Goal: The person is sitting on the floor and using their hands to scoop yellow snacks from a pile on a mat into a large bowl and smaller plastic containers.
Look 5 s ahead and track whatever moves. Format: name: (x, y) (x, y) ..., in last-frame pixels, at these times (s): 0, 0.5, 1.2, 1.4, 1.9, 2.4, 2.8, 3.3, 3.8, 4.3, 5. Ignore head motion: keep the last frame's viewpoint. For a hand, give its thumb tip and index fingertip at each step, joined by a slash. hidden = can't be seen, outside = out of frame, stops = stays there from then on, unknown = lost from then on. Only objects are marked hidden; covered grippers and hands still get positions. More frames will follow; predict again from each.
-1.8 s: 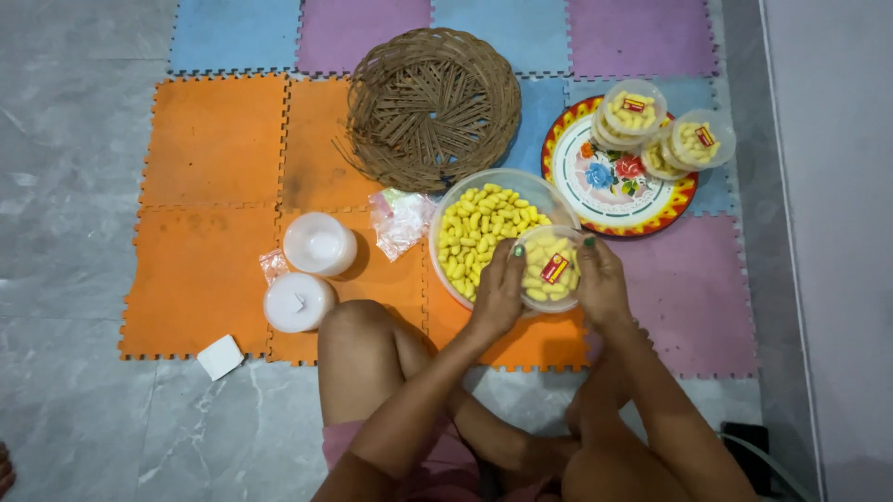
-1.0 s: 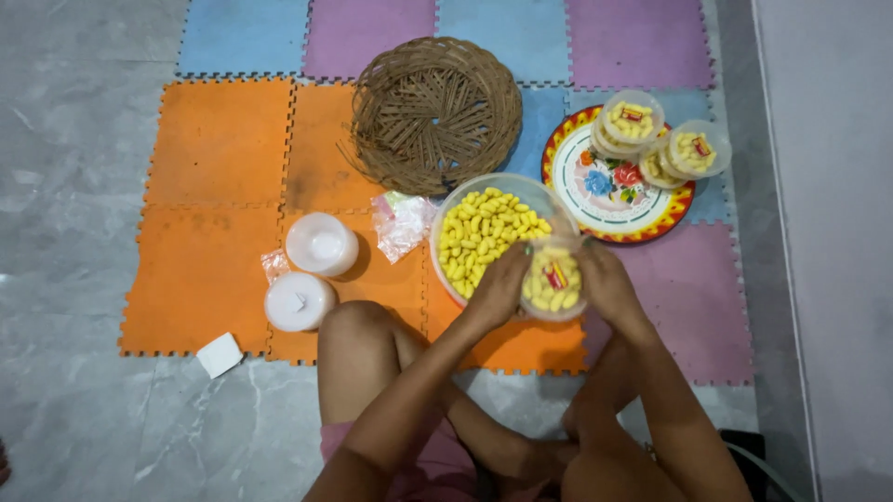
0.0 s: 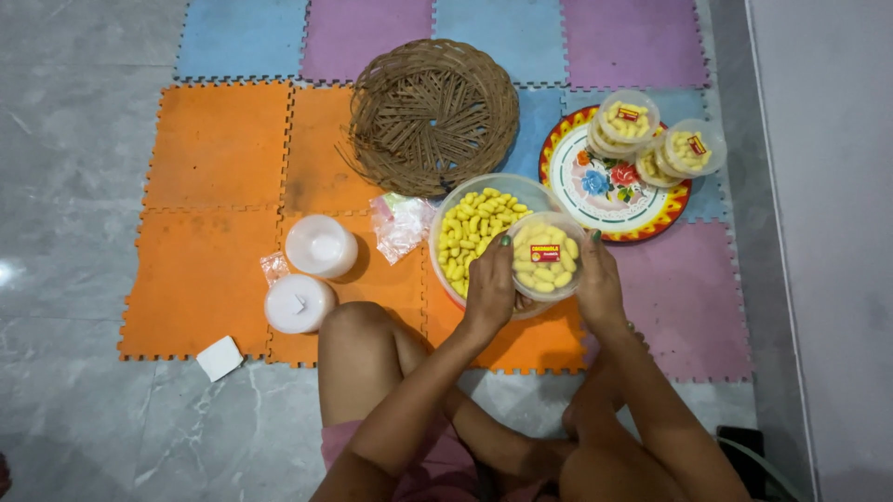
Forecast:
snack-filled lidded container with red label: (546, 257) (546, 259) (533, 247) (527, 236) (632, 210) stops
clear open plastic container: (318, 245) (318, 245) (318, 245) (318, 245) (318, 245) (318, 245) (318, 245) (318, 245) (318, 245) (317, 246) (414, 239)
left hand: (501, 242)/(519, 241) (496, 240)/(515, 263) (493, 233)/(514, 234) (489, 236)/(499, 217) (519, 277)/(516, 251) (518, 276)/(518, 257) (516, 276)/(515, 259) (496, 272)/(501, 254) (296, 237)/(280, 225) (286, 238)/(279, 235) (381, 232)/(387, 227)
right hand: (593, 230)/(558, 229) (602, 238)/(575, 238) (577, 241)/(567, 227) (567, 250)/(570, 246) (646, 229)/(651, 228) (653, 230)/(670, 228) (652, 233)/(668, 227) (563, 220)/(568, 204) (518, 247)/(503, 236) (528, 250)/(508, 230) (517, 249)/(503, 231)

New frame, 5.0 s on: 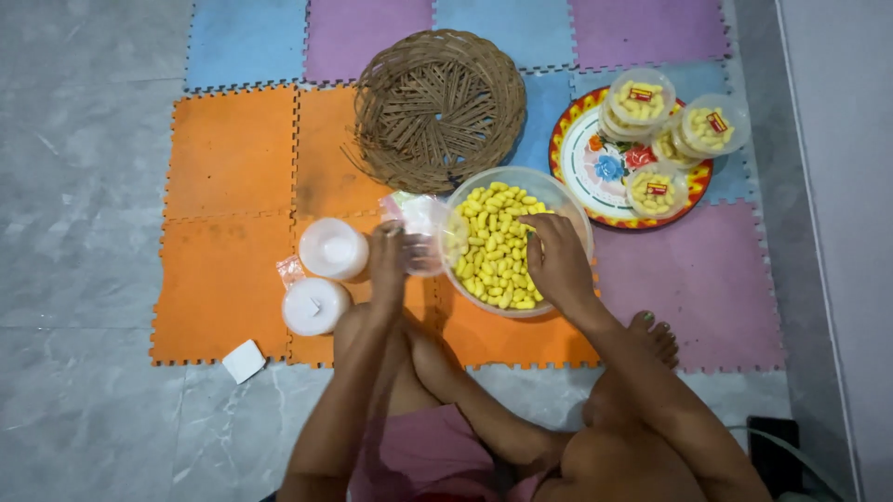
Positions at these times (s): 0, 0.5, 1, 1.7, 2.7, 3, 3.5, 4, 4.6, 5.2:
clear open plastic container: (427, 236) (462, 251) (461, 252) (467, 262) (454, 237) (460, 225) (466, 222) (450, 218) (473, 229) (478, 237)
yellow snack piece: hidden hidden hidden hidden hidden hidden hidden hidden (497, 221) (471, 218)
left hand: (394, 229)/(401, 224) (434, 254)/(439, 223) (432, 254)/(441, 225) (441, 253)/(452, 224) (422, 220)/(440, 213) (431, 200)/(448, 214) (434, 210)/(454, 195) (419, 214)/(437, 193) (443, 221)/(463, 197) (450, 224)/(468, 203)
right hand: (534, 239)/(518, 221) (519, 211)/(501, 181) (512, 207)/(493, 199) (513, 230)/(503, 213) (537, 258)/(533, 246) (543, 305)/(541, 295) (525, 280)/(521, 263) (533, 285)/(531, 271) (507, 230)/(492, 212) (498, 250)/(494, 246)

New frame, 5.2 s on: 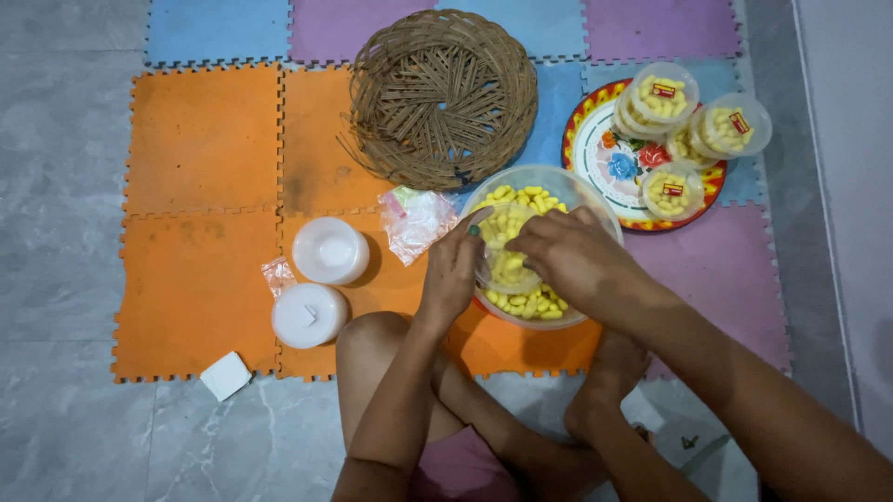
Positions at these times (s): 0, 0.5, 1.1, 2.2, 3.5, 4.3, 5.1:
clear open plastic container: (507, 250) (465, 229) (464, 232) (474, 236) (486, 241) (454, 229) (475, 237)
yellow snack piece: (494, 226) (471, 222) (468, 226) (475, 227) hidden hidden hidden
left hand: (471, 233)/(487, 208) (424, 221)/(439, 199) (426, 227)/(446, 205) (434, 225)/(446, 202) (445, 227)/(461, 203) (420, 226)/(440, 204) (432, 228)/(451, 208)
right hand: (524, 262)/(518, 256) (579, 214)/(563, 202) (530, 218)/(520, 197) (530, 200)/(526, 185) (482, 259)/(482, 249) (560, 210)/(555, 196) (538, 212)/(542, 196)

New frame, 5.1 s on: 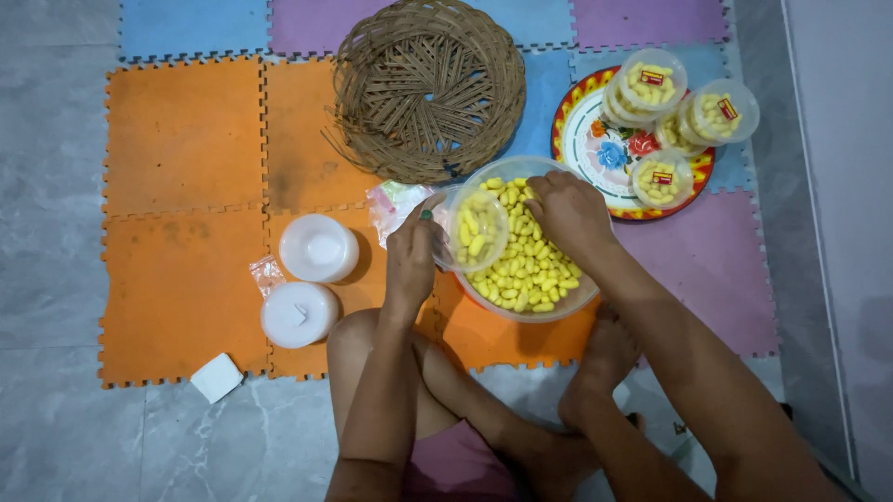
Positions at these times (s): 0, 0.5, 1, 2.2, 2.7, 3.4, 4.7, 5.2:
right hand: (529, 202)/(533, 186) (534, 207)/(533, 194) (541, 210)/(535, 200) (485, 255)/(481, 243) (521, 213)/(514, 201) (550, 256)/(536, 239) (513, 242)/(516, 234) (530, 247)/(528, 232)

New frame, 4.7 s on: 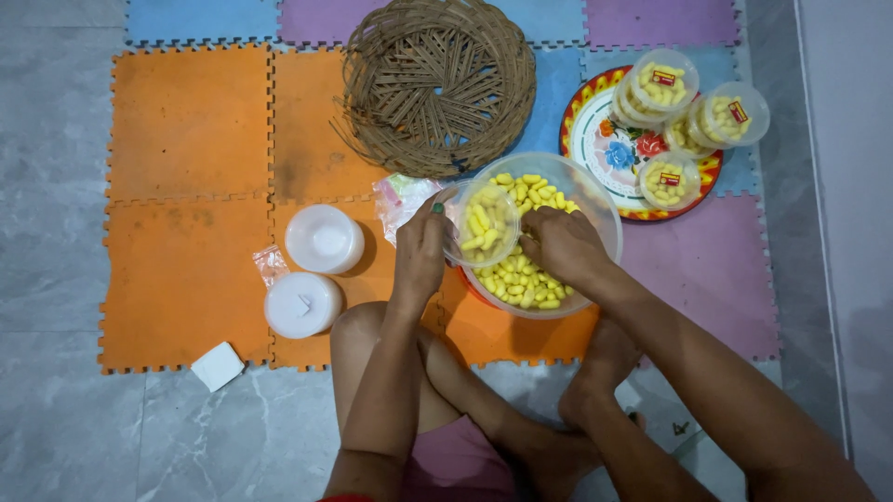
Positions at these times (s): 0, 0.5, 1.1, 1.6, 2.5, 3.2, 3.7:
clear open plastic container: (477, 223) (475, 225) (524, 247) (535, 258) (522, 251) (508, 243) (503, 241)
yellow snack piece: hidden (527, 240) (559, 256) (524, 267) (502, 261) (494, 256) (494, 254)
left hand: (435, 210)/(448, 193) (431, 211)/(446, 190) (484, 232)/(502, 209) (496, 240)/(517, 217) (484, 241)/(504, 211) (477, 237)/(495, 207) (470, 239)/(480, 210)
right hand: (520, 240)/(523, 231) (537, 245)/(535, 230) (577, 274)/(571, 249) (540, 280)/(535, 261) (603, 248)/(587, 230) (555, 286)/(556, 278) (554, 288)/(555, 281)

